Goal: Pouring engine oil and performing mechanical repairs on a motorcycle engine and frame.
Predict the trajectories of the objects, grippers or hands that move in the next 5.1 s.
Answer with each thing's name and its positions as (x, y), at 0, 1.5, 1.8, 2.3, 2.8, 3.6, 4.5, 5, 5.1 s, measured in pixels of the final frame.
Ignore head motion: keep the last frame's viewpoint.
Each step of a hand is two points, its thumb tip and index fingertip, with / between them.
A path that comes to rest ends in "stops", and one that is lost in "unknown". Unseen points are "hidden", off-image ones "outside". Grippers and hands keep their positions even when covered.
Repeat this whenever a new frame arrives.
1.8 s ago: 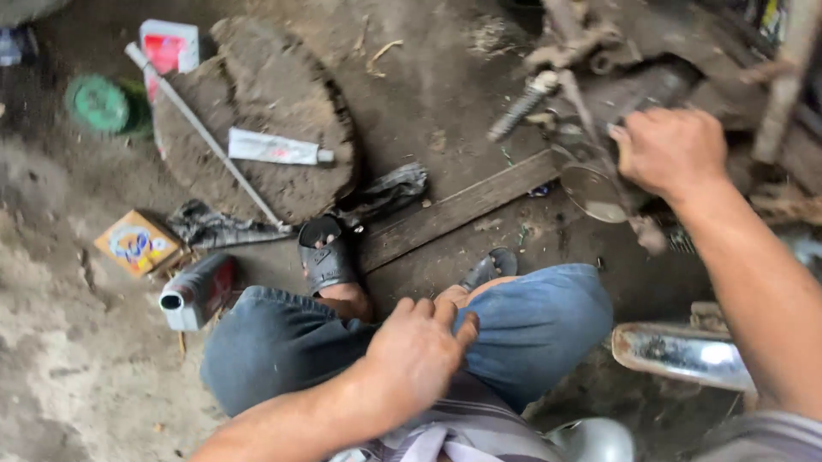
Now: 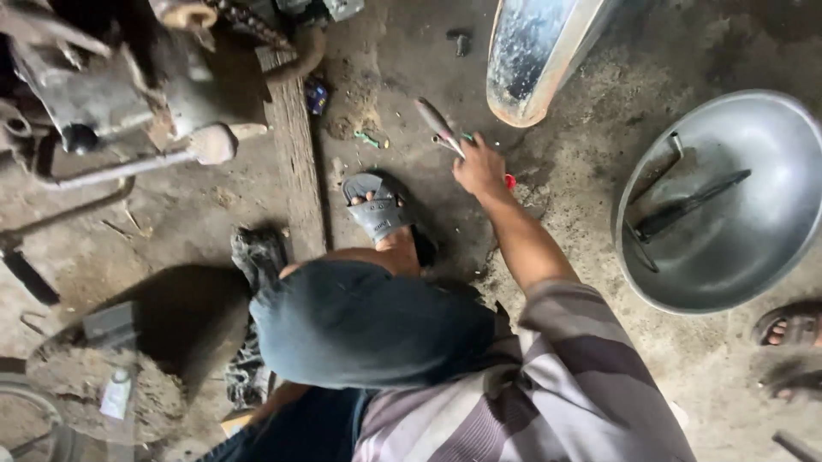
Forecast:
black spark plug cap: (460, 42) hidden (427, 38) (391, 104) (328, 171) (202, 305) (391, 240) (461, 216) (474, 236)
long T-handle wrench: (460, 151) (456, 50) (473, 86) stops
left hand: (180, 446)/(171, 430) (346, 258)/(340, 263) (338, 260)/(327, 246) (274, 339)/(257, 335) (275, 333)/(257, 301) (226, 296)/(210, 265) (341, 187)/(316, 181) (407, 154)/(392, 103) (452, 147)/(458, 116)
right hand: (458, 160)/(461, 146) (458, 40)/(475, 26) (435, 43)/(436, 37) (405, 53)/(391, 51) outside (193, 286)/(179, 287) (382, 117)/(370, 143) (429, 175)/(426, 186) (455, 222)/(445, 214)

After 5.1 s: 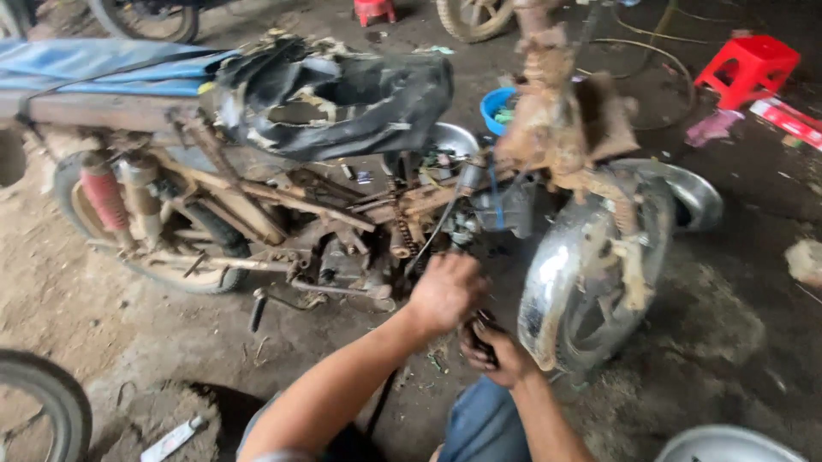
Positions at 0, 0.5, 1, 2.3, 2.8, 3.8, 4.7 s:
black spark plug cap: (482, 341) (417, 334) (424, 337) (420, 340) (419, 333) (483, 313) (494, 310)
black ignition cable: (439, 225) (445, 221) (450, 218) (454, 211) (449, 209) (444, 221) (441, 225)
left hand: (480, 298)/(485, 288) (410, 254)/(416, 236) (392, 263)/(401, 265) (382, 224)/(410, 230) (371, 227)/(396, 251) (437, 280)/(443, 276) (460, 292)/(451, 293)
right hand: (474, 329)/(471, 331) (417, 326)/(419, 313) (430, 315)/(417, 310) (420, 315)/(409, 319) (416, 318)/(410, 304) (470, 314)/(472, 298) (496, 318)/(517, 300)

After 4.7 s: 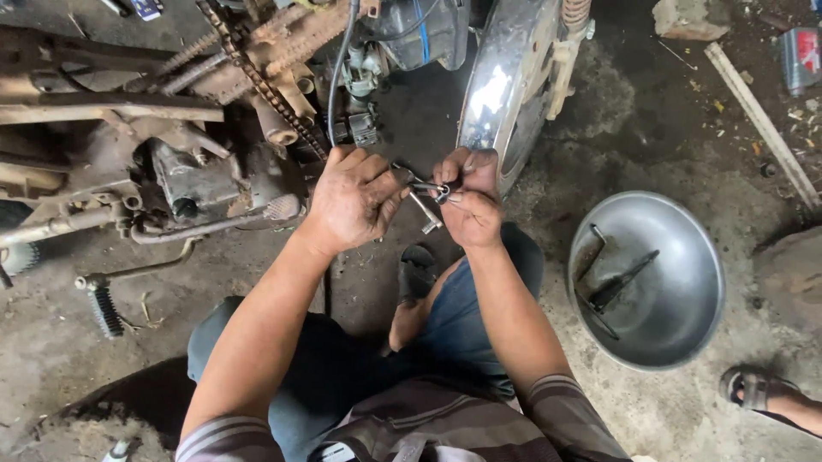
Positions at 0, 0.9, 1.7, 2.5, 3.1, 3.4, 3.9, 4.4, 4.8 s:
black spark plug cap: (448, 190) (429, 202) (438, 174) (429, 179) (432, 198) (415, 214) (408, 208) (413, 169) (416, 149)
black ignition cable: (335, 83) (327, 122) (319, 88) (316, 77) (333, 84) (334, 80) (327, 83) (315, 102) (308, 113)
left hand: (412, 190)/(394, 190) (400, 187)/(388, 192) (397, 184)/(391, 186) (398, 194)/(397, 182) (396, 205)/(407, 199) (380, 217)/(396, 206) (379, 210)/(390, 203) (369, 198)/(370, 207) (381, 190)/(376, 172)
right hand: (453, 199)/(475, 169) (423, 190)/(426, 193) (433, 171)/(428, 154) (443, 156)/(457, 148) (447, 184)/(461, 180) (426, 203)/(442, 204) (419, 200)/(429, 208) (394, 193)/(395, 197) (410, 159)/(405, 139)

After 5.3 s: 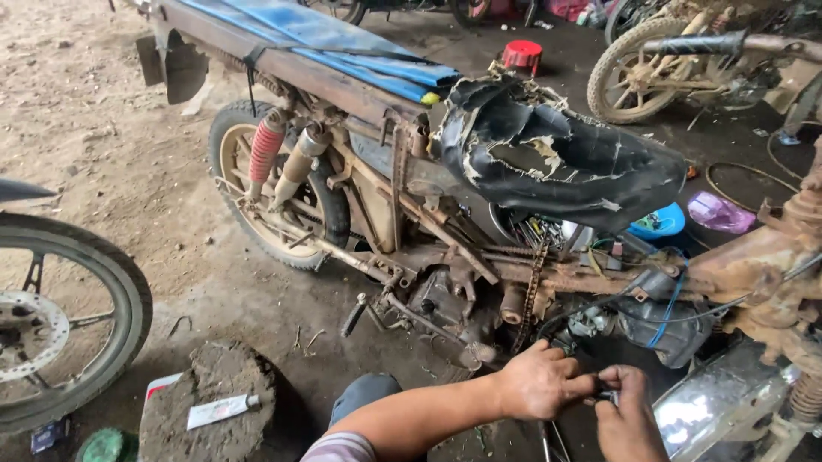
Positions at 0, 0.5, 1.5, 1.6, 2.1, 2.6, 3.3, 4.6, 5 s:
black spark plug cap: (604, 393) (593, 389) (588, 424) (591, 425) (592, 395) (589, 404) (612, 399) (592, 397) (592, 392)
left hand: (582, 396)/(580, 384) (576, 380)/(564, 375) (554, 414)/(566, 406) (557, 419)/(573, 407) (574, 388)/(566, 386) (554, 412)/(564, 399) (548, 398)/(562, 388) (574, 377)/(553, 376) (557, 392)/(563, 379)
right hand: (604, 407)/(607, 378) (604, 395)/(593, 370) (590, 412)/(600, 440) (591, 407)/(597, 449) (587, 400)/(595, 390) (585, 398)/(587, 412) (591, 396)/(597, 405) (581, 412)/(592, 380) (592, 386)/(595, 407)

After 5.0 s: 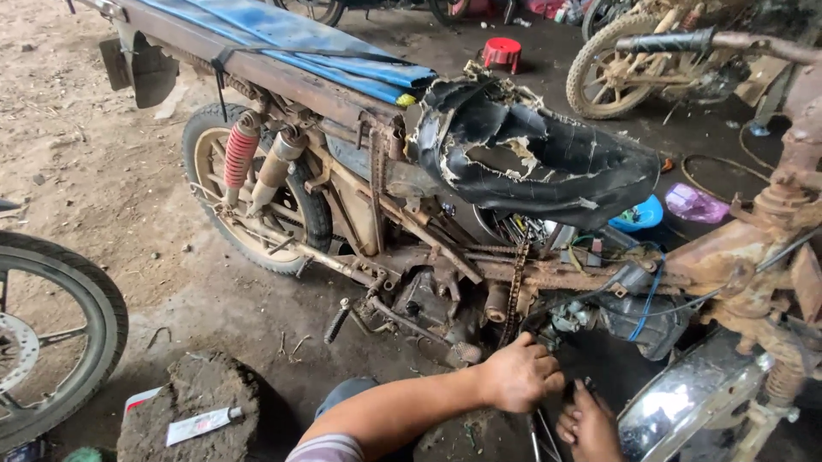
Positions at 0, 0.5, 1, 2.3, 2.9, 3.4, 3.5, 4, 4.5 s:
black spark plug cap: (578, 389) (575, 381) (586, 382) (580, 379) (595, 381) (608, 383) (593, 369) (580, 382) (591, 385)
left hand: (543, 391)/(549, 378) (548, 386)/(542, 383) (561, 374)/(549, 373) (549, 388)/(550, 374) (565, 374)/(569, 370) (560, 398)/(566, 383) (569, 378)/(563, 372) (546, 403)/(562, 380) (562, 371)/(552, 369)
right hand: (578, 383)/(582, 404) (572, 386)/(575, 375) (572, 414)/(592, 362) (582, 381)/(577, 370) (603, 358)/(603, 346) (597, 409)/(609, 377) (590, 391)/(617, 352) (586, 382)/(573, 371) (574, 396)/(583, 368)

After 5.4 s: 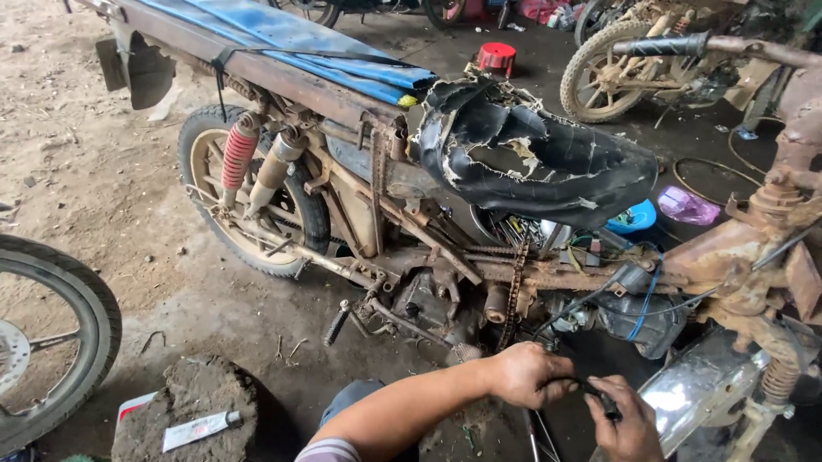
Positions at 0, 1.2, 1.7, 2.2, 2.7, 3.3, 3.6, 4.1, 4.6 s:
black spark plug cap: (604, 399) (582, 374) (586, 386) (595, 391) (590, 379) (596, 383) (585, 380) (603, 374) (606, 377)
left hand: (571, 387)/(561, 383) (563, 373)/(549, 376) (542, 396)/(553, 378) (567, 380)/(557, 379) (566, 378)/(554, 378) (558, 368)/(555, 372) (558, 364)/(547, 368) (564, 382)/(550, 378) (571, 373)/(559, 371)
right hand: (589, 397)/(594, 379) (590, 386)/(575, 364) (583, 383)/(578, 389) (583, 404)/(589, 370) (584, 378)/(581, 372) (585, 402)/(590, 363) (603, 385)/(584, 352) (596, 376)/(590, 393) (588, 370)/(588, 365)

